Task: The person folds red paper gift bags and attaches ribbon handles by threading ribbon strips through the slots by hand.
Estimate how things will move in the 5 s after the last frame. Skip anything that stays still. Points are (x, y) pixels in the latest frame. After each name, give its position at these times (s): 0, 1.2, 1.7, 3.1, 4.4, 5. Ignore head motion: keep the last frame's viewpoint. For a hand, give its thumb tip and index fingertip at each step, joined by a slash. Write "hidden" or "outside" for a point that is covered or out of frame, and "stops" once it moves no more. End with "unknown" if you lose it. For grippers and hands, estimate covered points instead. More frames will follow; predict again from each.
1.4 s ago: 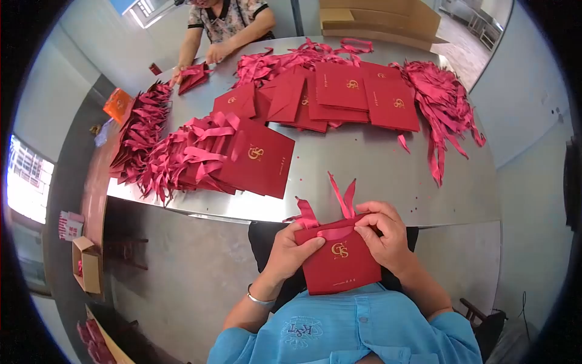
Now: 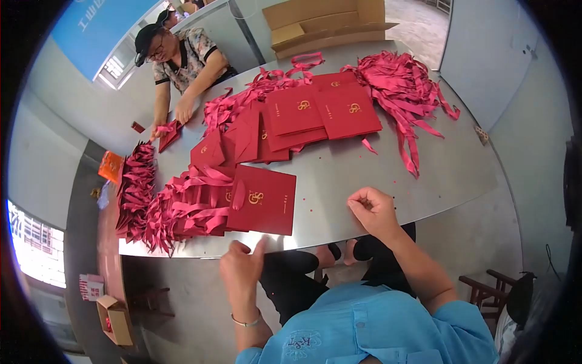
red gift bag with gold logo: (347, 111) (346, 108) (346, 122) (353, 205) (352, 192) (352, 198)
left hand: (262, 244)/(244, 250) (329, 170)/(322, 165) (306, 147)/(315, 143) (327, 178)/(331, 180) (323, 168)/(323, 166) (330, 171)/(326, 174)
right hand: (351, 203)/(353, 201) (358, 109)/(362, 103) (385, 118)/(374, 119) (358, 165)/(348, 152) (394, 94)/(402, 90) (390, 79)/(396, 78)

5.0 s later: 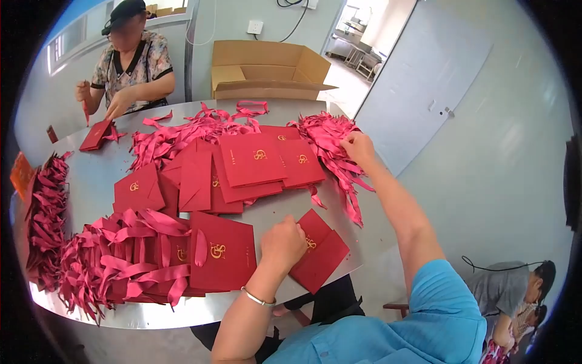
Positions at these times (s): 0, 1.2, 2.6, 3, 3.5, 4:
red gift bag with gold logo: (315, 250) (321, 248) (318, 256) (318, 283) (332, 281) (331, 279)
pink ribbon strip: hidden (351, 136) (386, 138) (342, 215) (348, 214) (350, 218)
left hand: (297, 226)/(290, 229) (300, 226)/(294, 227) (300, 229)/(294, 230) (313, 249)/(314, 253) (324, 254)/(326, 251) (323, 264)/(328, 255)
right hand: (342, 141)/(347, 141) (354, 136)/(354, 131) (383, 94)/(377, 83) (335, 240)/(332, 239) (341, 236)/(337, 237) (333, 241)/(330, 239)

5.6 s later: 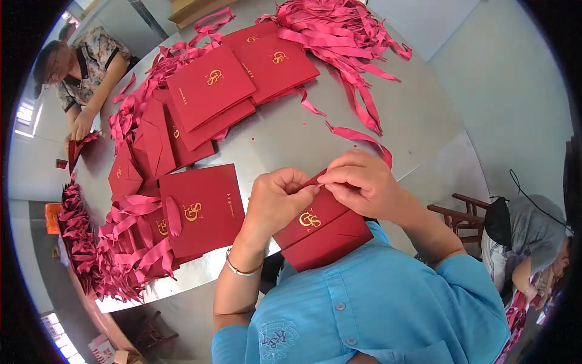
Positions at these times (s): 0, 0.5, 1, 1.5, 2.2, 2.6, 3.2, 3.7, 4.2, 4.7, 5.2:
pink ribbon strip: (366, 138) (359, 138) (358, 137) (350, 137) (372, 179) (378, 178) (378, 181) (335, 180) (331, 185) (346, 183) (340, 207)
left hand: (311, 189)/(311, 189) (304, 192)/(310, 188) (307, 191)/(313, 187) (304, 188)/(311, 185) (313, 195)/(317, 189) (315, 198)/(318, 194) (312, 197)/(316, 193) (306, 188)/(308, 183) (304, 184)/(301, 184) (303, 186)/(300, 183) (298, 184)/(301, 182)
right hand: (331, 185)/(326, 179) (327, 189)/(326, 187) (328, 189)/(328, 189) (317, 192)/(320, 189) (318, 179)/(301, 177) (331, 192)/(301, 195) (320, 186)/(297, 179) (291, 124)/(286, 115) (354, 186)/(354, 176) (403, 192)/(385, 179) (362, 187)/(360, 186)

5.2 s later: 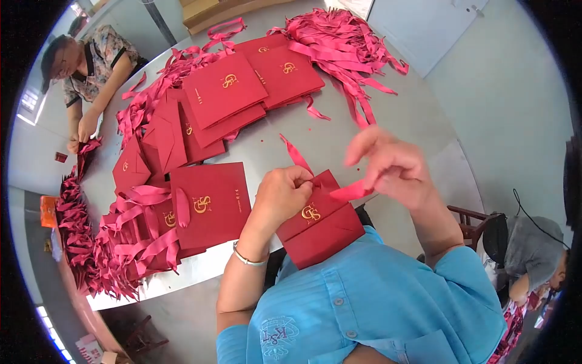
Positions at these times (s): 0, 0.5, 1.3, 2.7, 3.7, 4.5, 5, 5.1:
pink ribbon strip: (347, 192) (342, 196) (326, 201) (334, 189) (309, 174) (312, 160) stops
left hand: (303, 183)/(305, 182) (299, 190)/(307, 182) (291, 187)/(300, 174) (284, 200)/(297, 194) (302, 209)/(308, 200) (305, 197)/(304, 190) stops
right hand: (366, 174)/(364, 174) (358, 160)/(342, 160) (316, 185)/(313, 180) (330, 170)/(326, 166) (326, 173)/(323, 169) (325, 184)/(320, 177) (325, 190)/(322, 190) (325, 190)/(323, 191)

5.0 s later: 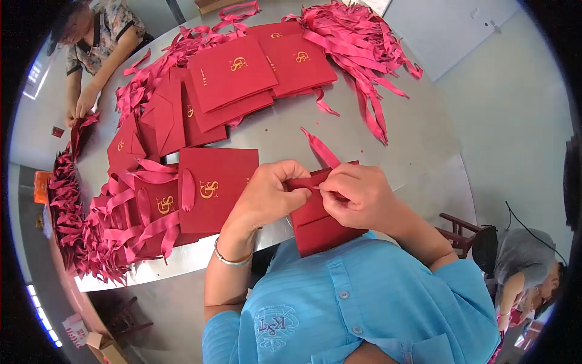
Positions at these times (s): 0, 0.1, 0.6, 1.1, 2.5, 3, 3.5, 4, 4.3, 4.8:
red gift bag with gold logo: (327, 210) (328, 210) (323, 217) (332, 216) (351, 211) (339, 212) (344, 212) (349, 210) (344, 207) (335, 204)
pink ribbon strip: (324, 155) (325, 154) (319, 148) (319, 147) (333, 192) (333, 189) (341, 188) (330, 180) (336, 178) (330, 169)
left hand: (305, 196)/(309, 185) (304, 193)/(308, 185) (300, 188)/(304, 184) (305, 189)/(311, 181) (317, 196)/(319, 186) (312, 187)/(311, 182) (314, 193)/(314, 186) (318, 194)/(319, 184) (315, 188)/(316, 181) (305, 180)/(305, 169)
right hand: (331, 189)/(329, 190) (331, 190)/(330, 191) (314, 187)/(318, 186) (318, 193)/(320, 185) (302, 127)/(303, 117) (349, 198)/(352, 189) (351, 173)/(356, 161) (315, 156)/(305, 156) (350, 130)/(344, 122) (354, 168)/(348, 163)

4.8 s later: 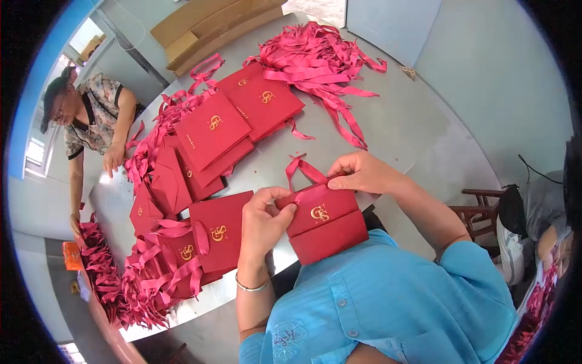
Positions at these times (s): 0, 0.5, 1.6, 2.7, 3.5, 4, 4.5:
red gift bag with gold logo: (324, 221) (322, 224) (320, 226) (327, 223) (322, 225) (302, 181) (294, 188)
pink ribbon strip: (311, 192) (310, 194) (296, 188) (319, 189) (313, 194) (273, 192) (254, 213)
left hand: (292, 207)/(289, 197) (293, 207)/(282, 192) (290, 208)/(284, 196) (302, 214)/(307, 191) (269, 199)/(267, 187) (234, 205)/(234, 204) (186, 201)/(189, 195)
right hand: (331, 184)/(328, 181) (318, 177)/(327, 175) (306, 203)/(308, 198) (322, 167)/(330, 166) (339, 181)/(349, 178) (302, 227)/(294, 217) (299, 215)/(284, 177)

